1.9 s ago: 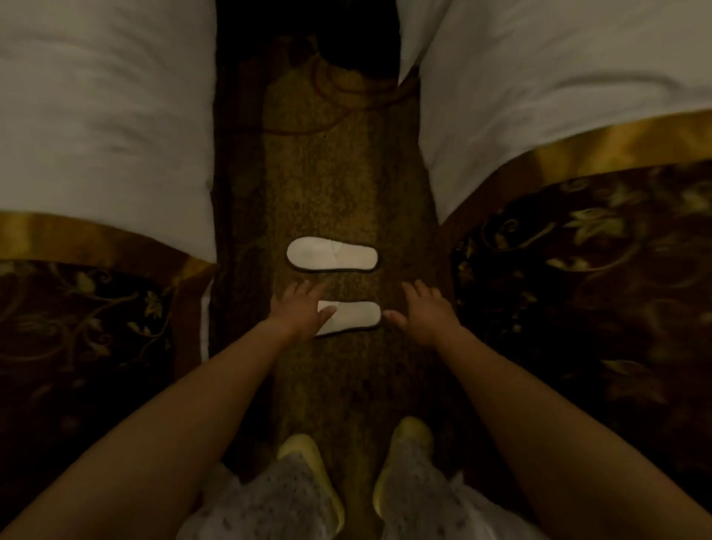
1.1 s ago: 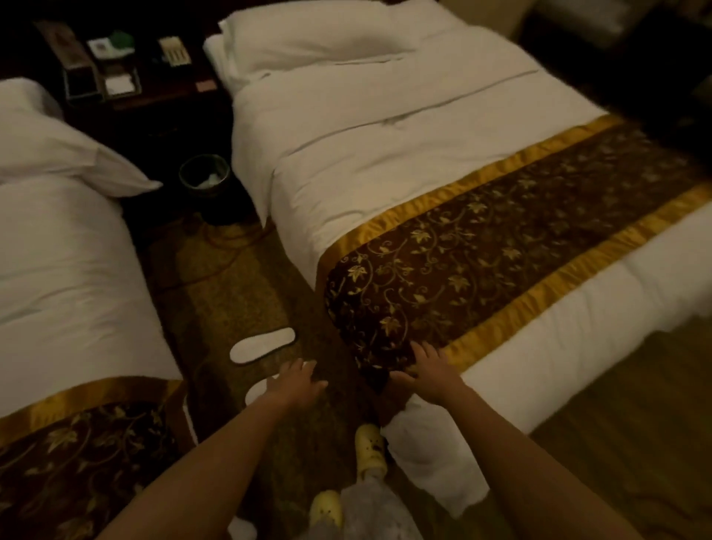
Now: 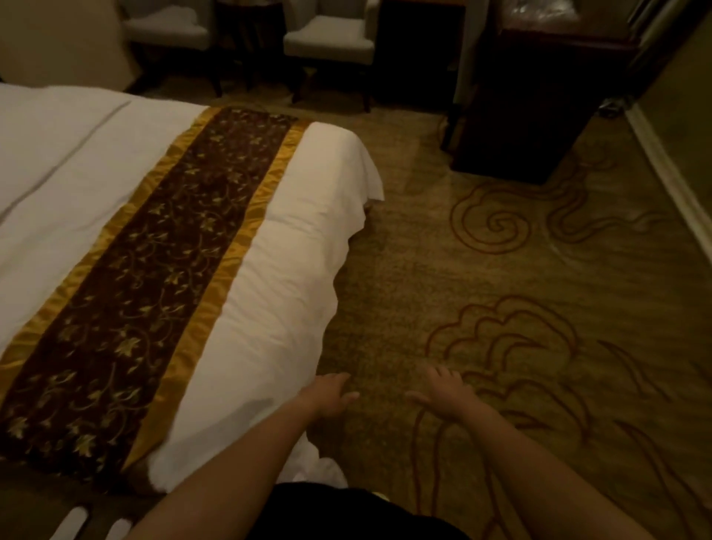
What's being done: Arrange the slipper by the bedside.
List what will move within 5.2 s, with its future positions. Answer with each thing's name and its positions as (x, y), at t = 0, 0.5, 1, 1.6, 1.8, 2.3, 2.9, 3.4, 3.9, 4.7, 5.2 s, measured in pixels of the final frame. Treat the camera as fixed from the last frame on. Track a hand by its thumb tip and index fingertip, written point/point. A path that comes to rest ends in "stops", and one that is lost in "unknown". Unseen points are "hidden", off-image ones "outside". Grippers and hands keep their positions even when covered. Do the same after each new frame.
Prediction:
left hand: (357, 392)/(345, 372) (387, 264)/(377, 258) (406, 185)/(397, 183) (417, 119)/(406, 125) (411, 105)/(401, 109) (394, 65)/(385, 71) (355, 46)/(346, 55) (315, 47)/(308, 58) (264, 40)/(258, 53) (217, 50)/(219, 65) (218, 56)/(224, 68)
right hand: (404, 391)/(423, 364) (425, 270)/(440, 264) (444, 186)/(456, 186) (453, 114)/(460, 118) (445, 94)/(451, 98) (420, 50)/(423, 54) (369, 32)/(367, 37) (325, 27)/(322, 32) (265, 24)/(259, 29) (198, 39)/(194, 49) (196, 49)/(189, 62)

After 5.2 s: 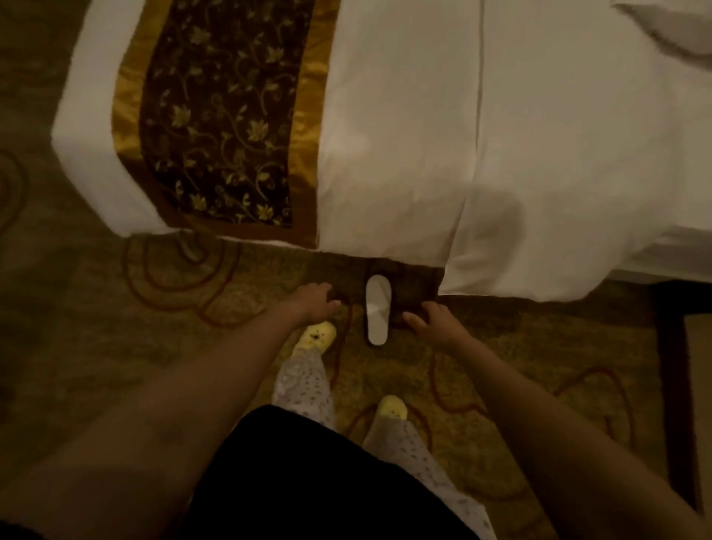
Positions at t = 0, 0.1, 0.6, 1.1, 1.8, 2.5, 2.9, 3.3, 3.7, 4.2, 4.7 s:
white slipper with dark trim: (378, 310) (378, 310) (378, 310) (378, 311) (378, 305) (397, 302) stops
white slipper with dark trim: hidden hidden hidden hidden (368, 326) (360, 315) (353, 307) (357, 302) (344, 305) stops
left hand: (340, 301)/(328, 288) (346, 315)/(335, 305) (363, 330)/(357, 320) (376, 314)/(368, 300) (365, 305)/(362, 302) (351, 307)/(349, 303) (342, 302)/(340, 297) (342, 294)/(342, 293) (322, 294)/(327, 296) (335, 311)/(330, 298) (336, 316)/(325, 304)
right hand: (402, 311)/(422, 302) (402, 317)/(419, 307) (386, 322)/(396, 320) (373, 314)/(386, 307) (376, 307)/(394, 300) (403, 305)/(415, 305) (383, 297)/(388, 294) (360, 299)/(360, 293) (353, 305)/(346, 299) (352, 298)/(359, 291) (341, 309)/(354, 296)

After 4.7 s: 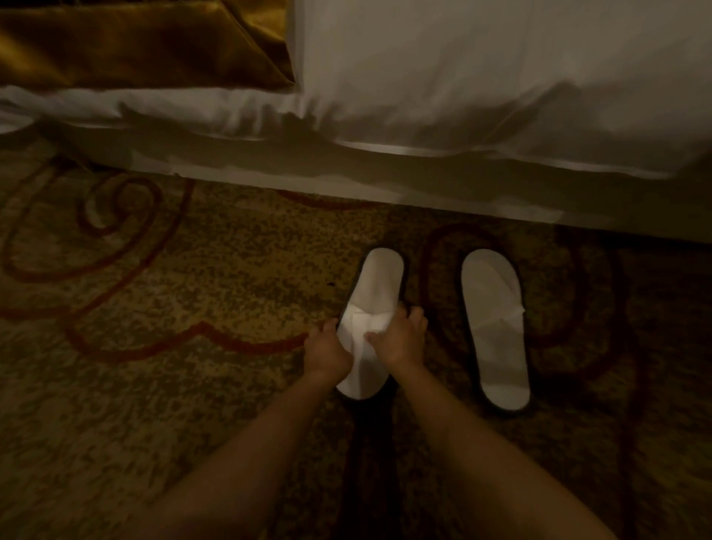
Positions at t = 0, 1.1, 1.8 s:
white slipper with dark trim: (496, 328) (448, 320) (443, 328)
left hand: (354, 346)/(332, 319) (427, 307)/(436, 265) (420, 322)/(398, 310)
right hand: (366, 328)/(397, 303) (436, 346)/(462, 284) (467, 302)/(487, 297)

